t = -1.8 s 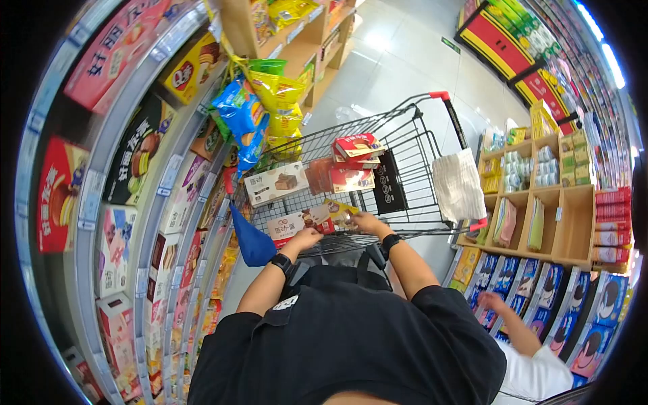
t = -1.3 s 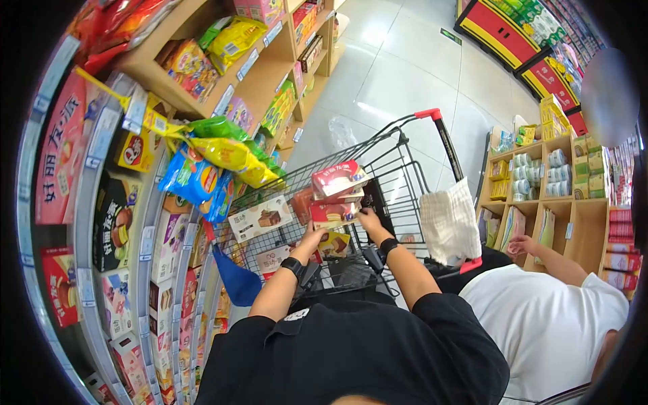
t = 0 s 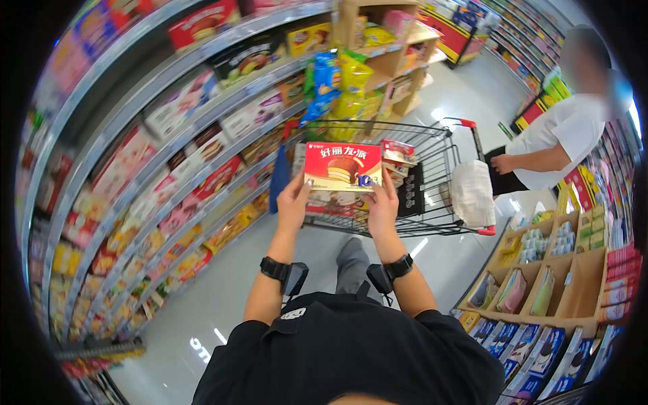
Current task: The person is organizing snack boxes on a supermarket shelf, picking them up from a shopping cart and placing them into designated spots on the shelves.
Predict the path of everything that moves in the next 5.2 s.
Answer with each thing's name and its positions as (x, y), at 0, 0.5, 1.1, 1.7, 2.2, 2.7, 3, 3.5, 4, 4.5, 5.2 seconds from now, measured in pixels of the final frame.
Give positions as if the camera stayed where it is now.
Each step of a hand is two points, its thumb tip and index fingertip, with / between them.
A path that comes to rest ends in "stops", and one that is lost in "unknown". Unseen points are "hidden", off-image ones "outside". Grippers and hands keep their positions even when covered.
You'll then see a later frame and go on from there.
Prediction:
red Orion choco pie box: (343, 167) (199, 286) (185, 323) (194, 324) (236, 341) (235, 325) (235, 304) (261, 204) (264, 97) (214, 81) (199, 49)
left hand: (308, 183)/(304, 169) (193, 334)/(141, 302) (200, 393)/(141, 354) outside/(132, 328) (233, 386)/(194, 362) (226, 373)/(191, 349) (225, 353)/(192, 326) (255, 224)/(234, 183) (250, 99)/(222, 84) (185, 101)/(174, 94) (169, 77)/(156, 68)
right hand: (375, 184)/(383, 168) (250, 274)/(228, 265) (242, 297)/(212, 303) (259, 327)/(219, 304) (236, 321)/(215, 301) (236, 301)/(216, 285) (233, 286)/(214, 267) (260, 208)/(242, 194) (292, 127)/(281, 104) (237, 79)/(241, 72) (216, 44)/(224, 20)

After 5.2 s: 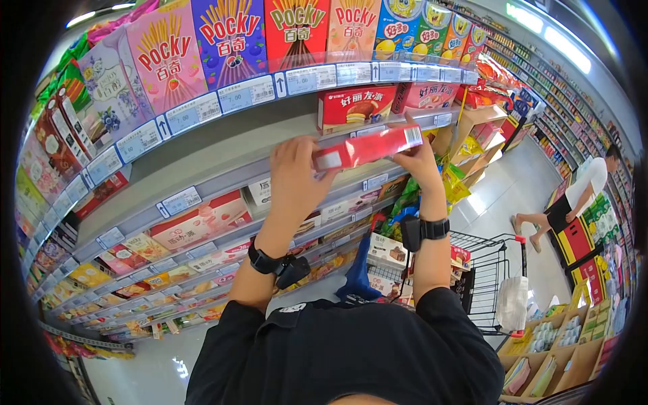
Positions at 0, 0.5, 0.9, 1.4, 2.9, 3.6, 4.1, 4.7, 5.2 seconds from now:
red Orion choco pie box: (367, 147) (364, 116) (360, 109) (351, 103) (342, 115) (341, 110) (340, 105) (343, 101) (343, 101)
left hand: (330, 171)/(318, 153) (347, 140)/(323, 131) (346, 128)/(320, 124) (339, 107)/(317, 93) (326, 114)/(313, 99) (328, 108)/(308, 95) (332, 109)/(307, 94) (353, 207)/(359, 195) (399, 289)/(399, 282)
right hand: (388, 153)/(397, 122) (384, 111)/(387, 105) (381, 99)/(385, 95) (371, 82)/(375, 75) (359, 90)/(366, 77) (356, 88)/(363, 74) (368, 87)/(373, 84) (388, 203)/(394, 192) (429, 283)/(427, 288)

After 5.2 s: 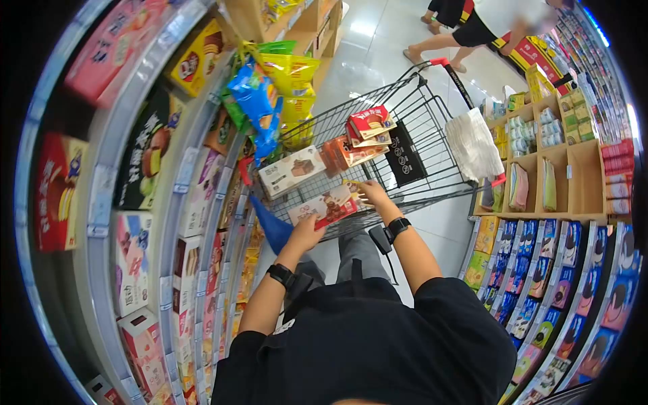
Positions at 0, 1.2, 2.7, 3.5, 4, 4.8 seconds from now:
orange Orion pork floss cake box: (361, 152) (367, 151) outside outside outside outside
left hand: (324, 227)/(319, 217) (361, 161)/(350, 153) outside outside outside outside
right hand: (356, 185)/(358, 187) (383, 152)/(391, 153) outside unknown

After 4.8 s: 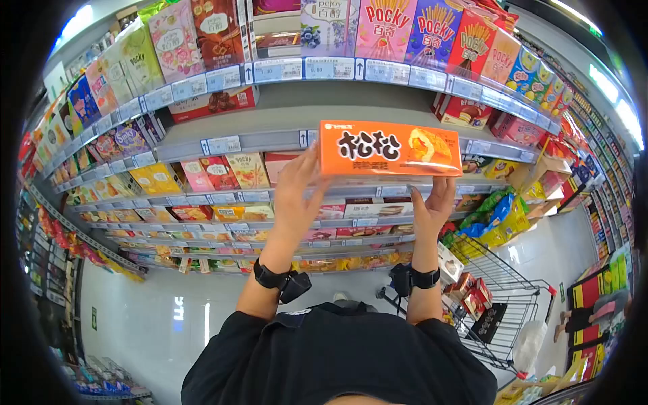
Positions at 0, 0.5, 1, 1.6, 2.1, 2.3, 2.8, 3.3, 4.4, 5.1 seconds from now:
orange Orion pork floss cake box: (390, 151) (349, 114) (351, 110) (350, 119) (336, 200) (318, 219) (308, 269) (322, 278) (335, 296) (421, 278)
left hand: (324, 181)/(315, 150) (301, 134)/(283, 112) (304, 128)/(285, 103) (312, 144)/(280, 106) (301, 231)/(303, 200) (287, 266)/(281, 229) (290, 335)/(257, 285) (311, 323)/(294, 247) (343, 350)/(303, 265) (429, 325)/(413, 245)
right hand: (412, 190)/(445, 167) (390, 141)/(409, 125) (395, 132)/(408, 120) (424, 147)/(415, 124) (403, 194)/(399, 170) (379, 217)/(375, 204) (347, 246)/(331, 243) (329, 283)/(311, 271) (354, 301)/(328, 299) (418, 289)/(402, 282)

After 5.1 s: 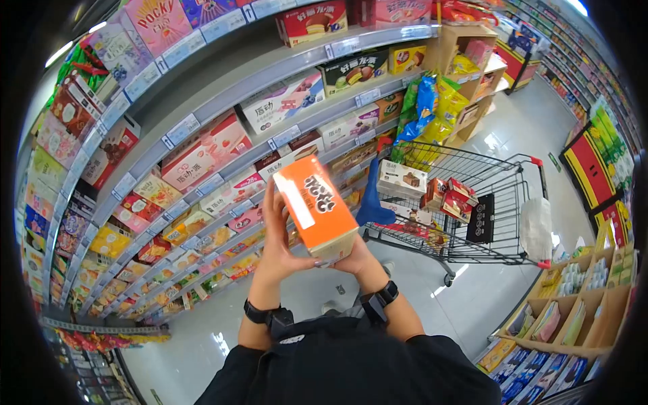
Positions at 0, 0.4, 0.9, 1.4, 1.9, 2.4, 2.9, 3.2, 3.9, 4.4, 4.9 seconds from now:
orange Orion pork floss cake box: (315, 209) (347, 157) (288, 200) (231, 250) (203, 264) (190, 266) (155, 271) (167, 269) (162, 276) (171, 295) (180, 293)
left hand: (325, 261)/(269, 180) (354, 202)/(299, 136) (271, 232)/(242, 176) (206, 298)/(175, 235) (181, 313)/(147, 262) (172, 307)/(145, 268) (137, 294)/(139, 270) (158, 291)/(149, 273) (142, 317)/(137, 275) (151, 299)/(163, 262) (163, 296)/(178, 262)
right hand: (336, 221)/(312, 221) (357, 169)/(326, 177) (291, 202)/(265, 237) (266, 237)/(232, 255) (236, 255)/(221, 270) (223, 255)/(208, 274) (207, 269)/(198, 267) (209, 281)/(205, 262) (194, 280)/(184, 236) (189, 317)/(154, 309) (191, 334)/(166, 340)

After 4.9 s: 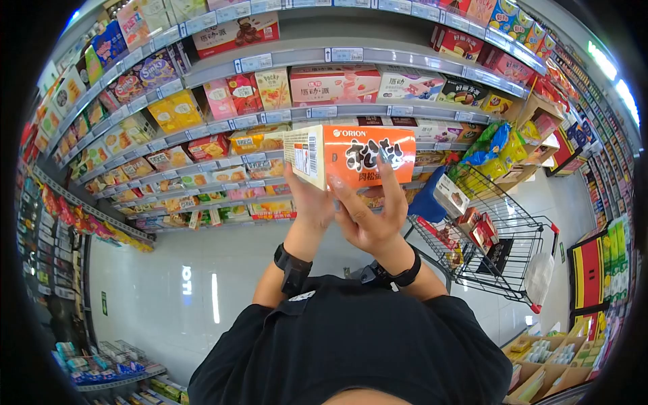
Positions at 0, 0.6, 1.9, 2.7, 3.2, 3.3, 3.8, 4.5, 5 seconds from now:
orange Orion pork floss cake box: (346, 156) (328, 148) (408, 117) (413, 112) (430, 113) (444, 109) (459, 99) (432, 66) (415, 55)
left hand: (287, 161)/(327, 140) (272, 166)/(307, 143) (381, 126)/(378, 116) (394, 148)/(368, 129) (429, 135)/(404, 118) (444, 138)/(417, 118) (465, 116)/(436, 86) (381, 73)/(371, 59) (382, 62)/(362, 42)
right hand: (346, 195)/(338, 181) (346, 191)/(346, 162) (459, 126)/(447, 112) (471, 112)/(440, 94) (473, 127)/(443, 121) (485, 117)/(453, 110) (487, 118)/(461, 110) (463, 80)/(488, 58) (461, 68)/(448, 55)

